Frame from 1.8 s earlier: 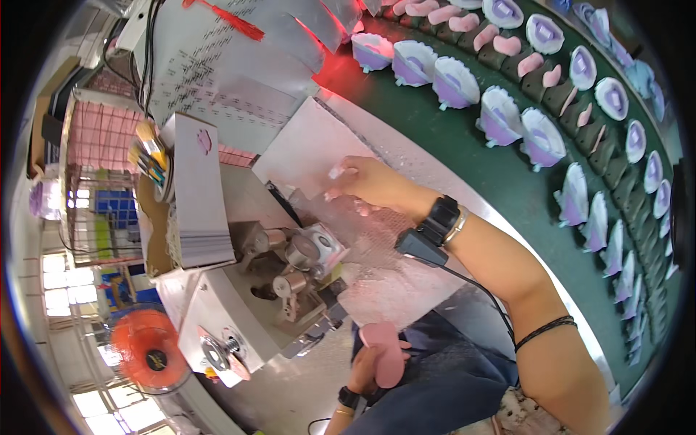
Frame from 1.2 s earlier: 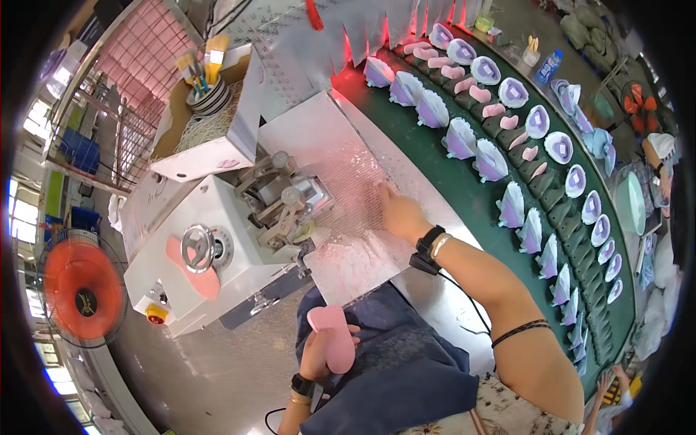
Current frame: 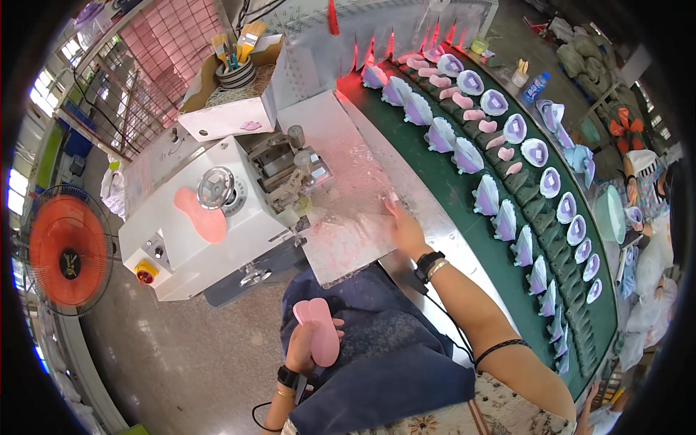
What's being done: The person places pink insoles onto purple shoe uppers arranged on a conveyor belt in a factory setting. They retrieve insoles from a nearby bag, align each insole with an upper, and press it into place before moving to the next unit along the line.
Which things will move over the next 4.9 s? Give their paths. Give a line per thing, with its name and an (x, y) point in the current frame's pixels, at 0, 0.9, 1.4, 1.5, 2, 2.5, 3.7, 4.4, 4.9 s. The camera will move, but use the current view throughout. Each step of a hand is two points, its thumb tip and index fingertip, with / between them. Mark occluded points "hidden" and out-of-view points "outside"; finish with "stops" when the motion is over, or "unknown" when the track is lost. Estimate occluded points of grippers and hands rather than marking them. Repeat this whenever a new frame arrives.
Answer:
small stack of pink insoles: (319, 331) (322, 337) (324, 336) (321, 335) (321, 336) (326, 342) (322, 350) (314, 351) (321, 280)
left hand: (314, 323)/(328, 315) (318, 329)/(330, 320) (320, 328)/(334, 320) (317, 328)/(330, 320) (317, 327)/(329, 320) (322, 333)/(335, 325) (317, 341)/(330, 332) (319, 339)/(328, 331) (350, 276)/(341, 267)
right hand: (396, 221)/(394, 196) (376, 247)/(375, 225) (388, 178)/(376, 173) (384, 173)/(372, 171) (392, 192)/(385, 178) (395, 186)/(397, 175) (423, 229)/(417, 209) (405, 212)/(388, 200) (397, 292)/(360, 270)

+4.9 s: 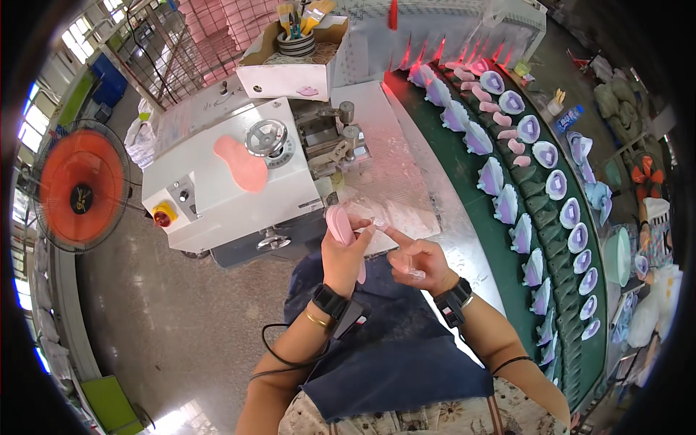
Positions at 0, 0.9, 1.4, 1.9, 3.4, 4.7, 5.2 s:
small stack of pink insoles: (343, 231) (352, 251) (339, 239) (353, 294) (344, 307) (344, 322) (331, 316)
pink insole: hidden hidden hidden hidden (429, 133) (543, 170) (543, 170)
pink insole: hidden hidden hidden hidden hidden (388, 189) (398, 148)
left hand: (370, 230)/(362, 221) (380, 252)/(372, 239) (353, 249)/(350, 235) (348, 267)/(364, 271) (338, 292)/(347, 294) (333, 304)/(352, 301) (331, 304)/(339, 302)
right hand: (409, 249)/(378, 227) (408, 277)/(386, 249) (423, 273)/(405, 252) (378, 279)/(378, 269) (409, 147)/(409, 149) (381, 190)/(393, 178) (384, 160)/(384, 165)

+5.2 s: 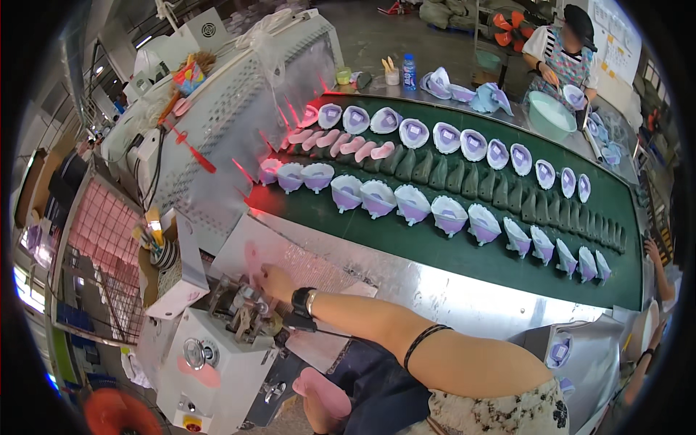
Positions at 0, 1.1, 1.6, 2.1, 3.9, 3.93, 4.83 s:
small stack of pink insoles: (324, 393) (339, 402) (344, 405) (342, 388) (355, 402) (356, 394) (360, 420)
pink insole: (253, 264) (391, 153) stops
pink insole: hidden (296, 344) (269, 314) (391, 169) (416, 150) stops
pink insole: hidden hidden hidden hidden (412, 176) (437, 169) (423, 160)
left hand: (315, 387)/(323, 380) (316, 391)/(336, 382) (326, 397)/(340, 389) (332, 380)/(343, 380) (352, 389)/(354, 384) (355, 383)/(357, 380) (334, 413)/(358, 399)
right hand: (260, 274)/(265, 274) (305, 322)/(312, 323) (279, 292)/(284, 285) (380, 188)/(385, 185) (399, 195)/(403, 193) (423, 183)/(428, 181) (294, 302)/(300, 299)

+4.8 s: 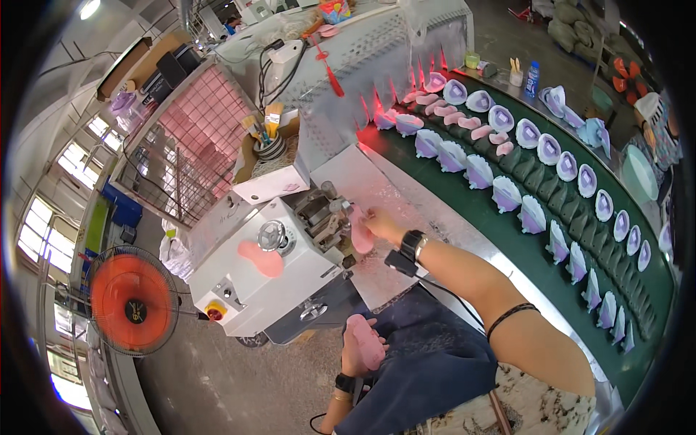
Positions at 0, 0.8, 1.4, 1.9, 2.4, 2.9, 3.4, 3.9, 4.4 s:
small stack of pink insoles: (365, 341) (371, 333) (378, 318) (365, 346) (371, 350) (377, 347) (381, 334) (372, 356) (365, 354)
pink insole: (360, 231) (444, 165) (514, 151) stops
pink insole: hidden hidden hidden (372, 239) (359, 210) (517, 172) (525, 162) stops
pink insole: hidden hidden hidden hidden hidden hidden hidden (365, 226) (374, 184)
left hand: (349, 324)/(373, 323) (365, 321)/(375, 319) (375, 309)/(380, 303) (346, 330)/(370, 321) (352, 334)/(379, 331) (383, 330)/(389, 340) (369, 318)/(383, 318) (355, 339)/(377, 336) (349, 333)/(372, 332)
right hand: (359, 219)/(364, 220) (438, 170)/(443, 171) (403, 261)/(403, 265) (371, 233)/(376, 214) (362, 216)/(366, 217) (507, 182)/(512, 178) (394, 322)/(399, 316) (368, 217)/(375, 210) (370, 197)/(371, 200)

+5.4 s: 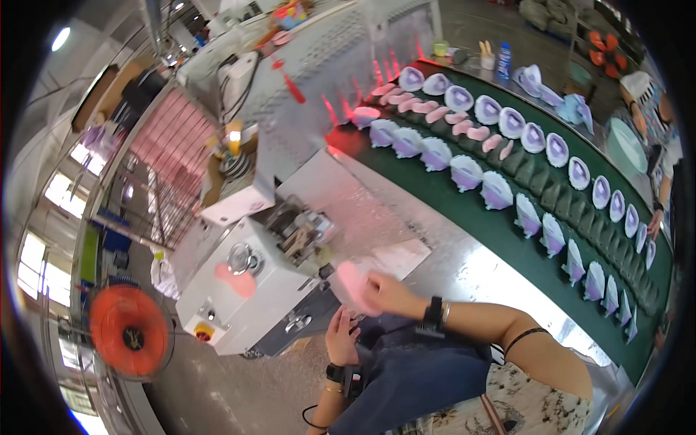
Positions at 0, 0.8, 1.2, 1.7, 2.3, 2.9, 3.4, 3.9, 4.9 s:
pink insole: (358, 288) (334, 192) (513, 160) (525, 160) hidden hidden hidden hidden hidden
left hand: (344, 314)/(347, 309) (337, 335)/(346, 331) (350, 332)/(360, 327) (336, 354)/(333, 345) (313, 381)/(313, 374) (241, 426)/(237, 422) outside/(180, 433) (159, 433)/(158, 432) (108, 381)/(110, 380)
right hand: (364, 291)/(367, 289) (330, 201)/(335, 197) (500, 172)/(504, 169) (406, 240)/(400, 235) (442, 231)/(441, 222) (229, 365)/(231, 360) (240, 374)/(242, 371) (146, 414)/(146, 415) (103, 379)/(104, 380)

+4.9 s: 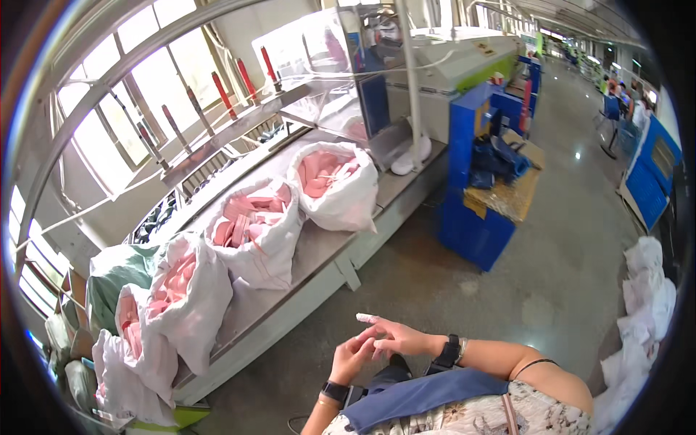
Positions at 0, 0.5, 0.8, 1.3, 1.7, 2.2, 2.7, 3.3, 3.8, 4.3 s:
tied bundle of pink insoles: hidden hidden (317, 163) (322, 156) (375, 159) (433, 235) (468, 340) (409, 253) (310, 222) (315, 216)
tied bundle of pink insoles: hidden hidden (314, 185) (314, 185) (323, 191) (307, 165) (445, 286) (391, 261) (294, 227) (299, 221)
white tag with string: hidden (340, 171) (340, 171) (340, 171) (340, 171) (340, 171) (340, 171) (340, 171) (342, 176) (313, 171)
left hand: (368, 341)/(374, 337) (335, 197)/(335, 202) (320, 183)/(320, 182) (313, 190)/(312, 186) (315, 196)/(321, 187) (312, 167)/(299, 153) (446, 273)/(454, 288) (381, 249)/(408, 262) (282, 219)/(315, 220) (283, 219)/(315, 219)
right hand: (378, 342)/(363, 317) (338, 175)/(332, 172) (317, 166)/(323, 156) (319, 154)/(328, 142) (380, 143)/(374, 155) (451, 219)/(439, 224) (490, 330)/(495, 328) (421, 243)/(433, 226) (347, 172)/(357, 164) (328, 158)/(334, 160)

